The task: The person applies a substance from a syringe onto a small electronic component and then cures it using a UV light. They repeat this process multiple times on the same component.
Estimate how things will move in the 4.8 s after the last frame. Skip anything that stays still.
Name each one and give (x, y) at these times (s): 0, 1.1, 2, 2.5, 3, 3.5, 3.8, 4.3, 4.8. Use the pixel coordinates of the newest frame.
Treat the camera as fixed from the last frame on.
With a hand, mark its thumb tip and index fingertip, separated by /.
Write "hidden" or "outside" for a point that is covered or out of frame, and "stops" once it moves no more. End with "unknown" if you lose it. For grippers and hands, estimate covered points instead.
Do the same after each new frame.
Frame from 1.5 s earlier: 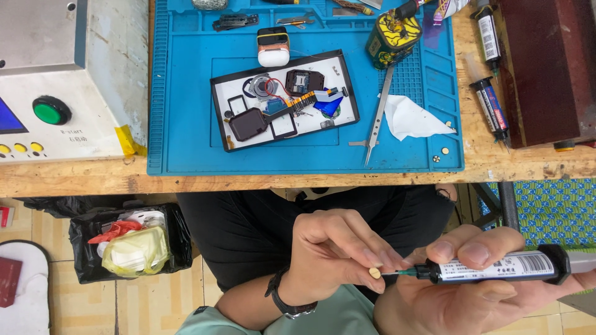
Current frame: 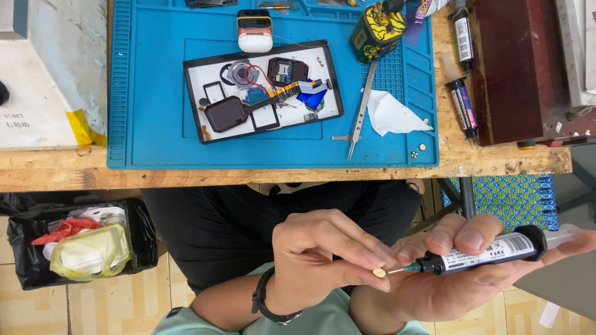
small round gold component: (379, 273) (380, 271) (384, 272) (386, 271) (385, 270) (385, 262) (348, 232) (342, 63) (323, 27)
black syringe with green needle tip: (489, 253) (489, 252) (489, 250) (489, 247) (489, 246) (502, 234) (545, 166) (476, 121) (479, 126)
left hand: (386, 289)/(373, 262) (389, 286)/(374, 261) (391, 288)/(378, 261) (391, 287)/(382, 260) (392, 287)/(383, 259) (397, 277)/(383, 254) (359, 241)/(350, 223) (341, 74)/(341, 59) (330, 37)/(324, 15)
right hand: (544, 275)/(570, 236) (552, 275)/(563, 235) (522, 262)/(578, 253) (534, 263)/(578, 239) (545, 266)/(579, 230) (533, 249)/(494, 225) (545, 172)/(582, 129) (474, 134)/(510, 81) (370, 29)/outside

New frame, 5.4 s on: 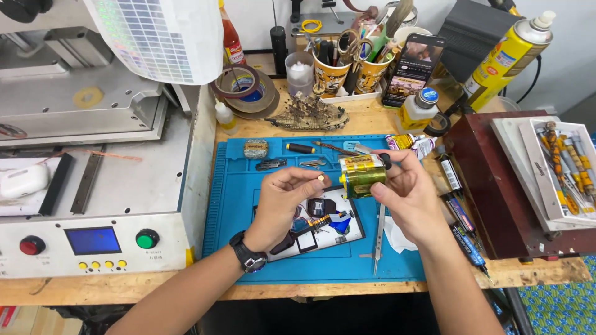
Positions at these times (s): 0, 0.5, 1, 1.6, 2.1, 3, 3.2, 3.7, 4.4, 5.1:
small round gold component: (320, 178) (320, 183) (324, 187) (325, 188) (325, 190) stops
yellow taped UV lamp with black knob: (364, 176) (356, 186) stops
left hand: (325, 182)/(322, 172) (322, 188)/(320, 177) (326, 191)/(324, 182) (326, 192)/(324, 184) (327, 194)/(323, 186) (327, 195)/(327, 188) stops
right hand: (374, 185)/(378, 153) (357, 208)/(377, 163) (355, 214)/(380, 152) (363, 202)/(387, 164) (357, 206)/(384, 163) (364, 204)/(388, 165) stops

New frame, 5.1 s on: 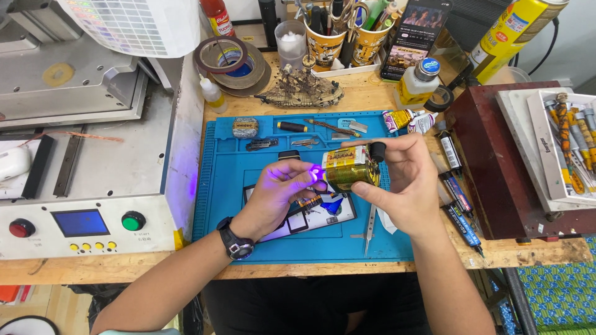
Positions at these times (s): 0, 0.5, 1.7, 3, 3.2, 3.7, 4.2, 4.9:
small round gold component: (315, 174) (315, 173) (317, 188) (316, 190) (317, 190) (317, 183) stops
yellow taped UV lamp with black knob: (351, 167) (351, 166) (366, 182) (362, 185) (359, 179) stops
left hand: (314, 175)/(318, 168) (315, 174)/(319, 167) (315, 189)/(321, 183) (316, 194)/(316, 185) (317, 196)/(315, 185) (317, 188)/(318, 182) (317, 185)/(317, 178) (319, 186)/(322, 181)
right hand: (351, 187)/(380, 146) (353, 185)/(383, 145) (372, 206)/(399, 155) (368, 211)/(393, 156) (364, 203)/(396, 155) (364, 197)/(392, 154) (356, 197)/(387, 150) (358, 201)/(392, 157)

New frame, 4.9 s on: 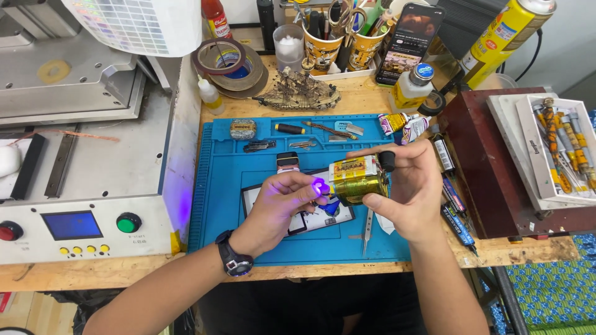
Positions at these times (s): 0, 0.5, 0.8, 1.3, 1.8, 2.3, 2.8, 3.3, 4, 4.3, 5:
yellow taped UV lamp with black knob: (359, 179) (361, 178) (361, 179) (360, 179) (359, 179) (359, 180) (358, 182) (361, 185) (350, 163) (351, 157) (352, 156)
left hand: (319, 187)/(321, 182) (319, 187)/(320, 182) (318, 187)/(322, 182) (319, 188)/(323, 183) (319, 189)/(323, 184) (319, 189)/(322, 185) (319, 190)/(323, 185) (317, 193)/(323, 186) (318, 201)/(319, 191) (320, 199)/(321, 186) (317, 196)/(319, 183)
right hand: (360, 201)/(391, 158) (360, 199)/(391, 157) (362, 200)/(390, 158) (361, 200)/(389, 158) (360, 200)/(389, 158) (360, 202)/(389, 159) (358, 203)/(388, 161) (368, 203)/(393, 166) (368, 174)/(383, 154) (397, 157)/(385, 152) (397, 159)/(384, 152)

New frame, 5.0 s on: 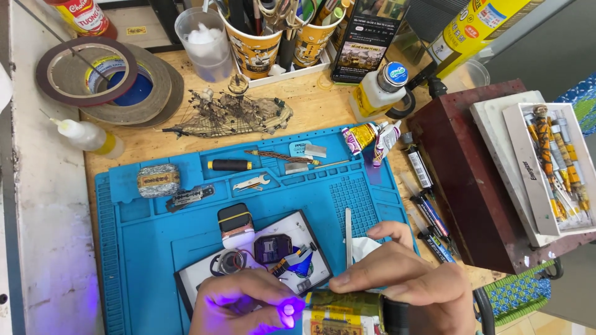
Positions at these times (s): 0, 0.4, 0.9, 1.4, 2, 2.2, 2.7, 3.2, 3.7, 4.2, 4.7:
small round gold component: (289, 310) (289, 312) (279, 284) (272, 272) (281, 292) (282, 297) (283, 301) (283, 299) (283, 299) (284, 298) (284, 304)
yellow taped UV lamp with black knob: (345, 315) (347, 315) outside outside (357, 320) (357, 312) (355, 314) (355, 320) (350, 317) outside outside
left hand: (288, 314)/(288, 294) (287, 319)/(289, 294) (284, 289)/(284, 276) (274, 279)/(276, 265) (284, 299)/(284, 285) (285, 304)/(283, 292) (287, 307)/(290, 289) (287, 305)/(288, 289) (286, 310)/(286, 286) (283, 310)/(287, 289) (283, 314)/(288, 296)
right hand: outside/(396, 300) outside/(399, 300) outside/(423, 294) outside/(397, 303) outside/(379, 270) outside/(385, 266) outside/(390, 272) outside/(387, 271) outside/(382, 277) outside/(387, 271) outside/(390, 292)

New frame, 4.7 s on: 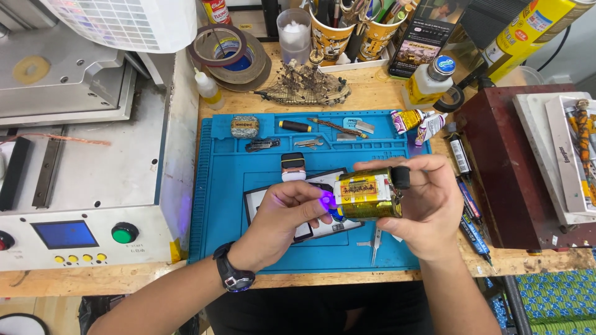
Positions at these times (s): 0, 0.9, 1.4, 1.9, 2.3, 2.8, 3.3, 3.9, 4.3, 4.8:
small round gold component: (325, 200) (325, 210) (361, 300) (363, 320) (366, 325) stops
yellow taped UV lamp with black knob: (369, 194) (444, 244) outside outside outside outside outside outside outside outside
left hand: (323, 204)/(328, 198) (324, 217)/(329, 205) (364, 305)/(366, 295) (368, 325)/(367, 313) (373, 331)/(370, 316) stops
right hand: (381, 227)/(402, 171) (472, 297)/(479, 183) outside outside outside outside outside outside outside outside

